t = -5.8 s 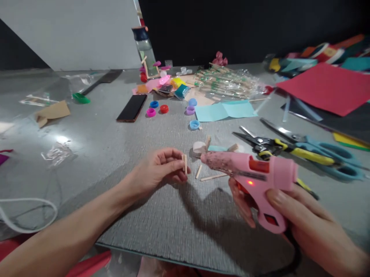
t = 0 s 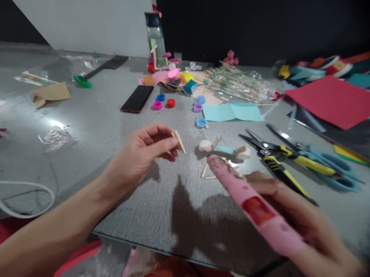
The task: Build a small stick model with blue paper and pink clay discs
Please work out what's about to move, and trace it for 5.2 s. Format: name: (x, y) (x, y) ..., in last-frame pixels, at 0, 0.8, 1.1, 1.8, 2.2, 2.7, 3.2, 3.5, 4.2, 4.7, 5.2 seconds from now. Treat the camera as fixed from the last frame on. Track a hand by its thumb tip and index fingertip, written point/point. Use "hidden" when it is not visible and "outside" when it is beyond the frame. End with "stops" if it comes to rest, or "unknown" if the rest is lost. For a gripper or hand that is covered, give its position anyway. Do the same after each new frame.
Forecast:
bundle of short wooden sticks: (180, 142) (161, 135) (194, 164) (204, 177) (204, 176) (203, 175) (203, 169) (206, 174) (208, 189) stops
short wooden stick: (205, 169) (205, 169) (205, 171) (207, 176) (206, 175) (205, 174) (206, 167) (208, 172) (209, 187) stops
left hand: (181, 140)/(178, 139) (160, 131)/(158, 127) (195, 162)/(192, 159) (208, 176)/(204, 175) (206, 174)/(205, 176) (205, 171)/(204, 176) (204, 170)/(202, 169) (201, 168)/(197, 170) (200, 181)/(191, 194) (205, 197)/(197, 183) (203, 192)/(205, 190)

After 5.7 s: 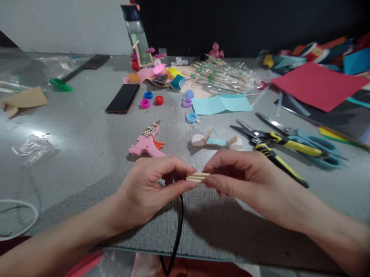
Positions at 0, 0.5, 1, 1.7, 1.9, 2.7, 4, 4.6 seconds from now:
bundle of short wooden sticks: (197, 178) (196, 178) (198, 175) (199, 178) (203, 175) (215, 191) (215, 191) (215, 194)
short wooden stick: (199, 175) (198, 175) (198, 172) (199, 174) (203, 171) hidden (215, 188) (215, 191)
left hand: (195, 182)/(197, 180) (195, 183)/(197, 180) (196, 183)/(196, 172) (191, 175)/(186, 187) (191, 171)/(192, 181) (207, 207)/(217, 198) (205, 197)/(213, 194) (204, 192)/(208, 190)
right hand: (202, 179)/(204, 186) (201, 179)/(212, 193) (207, 173)/(215, 189) (207, 174)/(212, 189) (212, 173)/(222, 191) (238, 202)/(219, 190) (224, 191)/(222, 196) (225, 199)/(226, 203)

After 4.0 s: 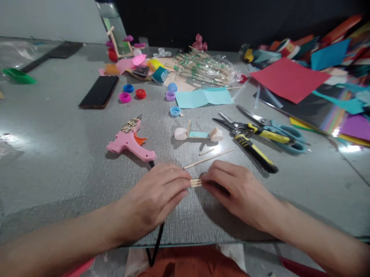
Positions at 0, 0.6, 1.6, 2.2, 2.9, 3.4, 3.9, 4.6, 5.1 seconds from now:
bundle of short wooden sticks: (196, 183) (196, 186) hidden hidden (204, 172) (202, 169) (222, 152) (227, 156) (223, 164)
left hand: (186, 190)/(194, 186) (185, 185)/(188, 182) (233, 190)/(228, 196) (211, 165)/(206, 166) (203, 158)/(204, 158) (205, 151)/(208, 152) (225, 160)/(219, 156) (231, 167)/(226, 170) (224, 170)/(216, 180)
right hand: (205, 182)/(204, 187) (206, 190)/(207, 194) (249, 191)/(243, 196) (215, 168)/(211, 169) (208, 171)/(207, 172) (204, 175)/(206, 170) (226, 151)/(226, 160) (230, 145)/(235, 153) (226, 154)/(229, 161)

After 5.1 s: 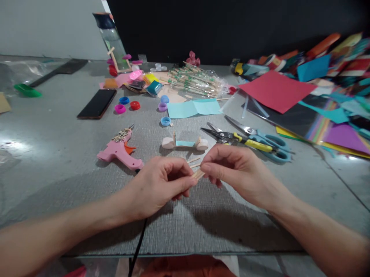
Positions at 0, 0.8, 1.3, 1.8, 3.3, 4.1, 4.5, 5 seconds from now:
bundle of short wooden sticks: (198, 174) (208, 161) (212, 160) (239, 134) (207, 140) (204, 141) stops
left hand: (200, 180)/(192, 190) (187, 150)/(177, 170) (188, 154)/(175, 172) (180, 147)/(170, 169) (204, 146)/(197, 143) (204, 146)/(196, 143) (199, 145)/(196, 143) (200, 144)/(196, 143)
right hand: (199, 165)/(203, 172) (211, 152)/(216, 159) (216, 151)/(222, 159) (246, 126)/(250, 131) (212, 140)/(214, 141) (210, 145)/(213, 145) stops

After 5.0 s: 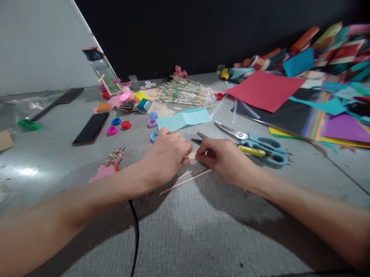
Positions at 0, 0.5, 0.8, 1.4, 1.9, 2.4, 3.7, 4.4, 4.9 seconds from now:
pink hot glue gun: (106, 168) (106, 168) (106, 168) (106, 168) (106, 168) (106, 168) (188, 172) (246, 183) (242, 191)
bundle of short wooden sticks: (193, 155) (191, 156) (191, 156) (197, 162) (162, 179) (110, 161) (5, 152) (167, 181) (163, 181)
left hand: (190, 158)/(186, 158) (183, 164)/(183, 146) (167, 158)/(165, 142) (173, 176)/(175, 165) (174, 169)/(180, 170) (111, 170)/(126, 173) (34, 153)/(45, 151) (169, 185)/(175, 188) (159, 186)/(168, 185)
right hand: (201, 157)/(201, 159) (198, 157)/(200, 155) (200, 156)/(200, 154) (196, 168)/(201, 171) (218, 133)/(221, 139) (187, 123)/(193, 128) (178, 204)/(163, 201) (253, 195)/(229, 210) (246, 202)/(258, 229)

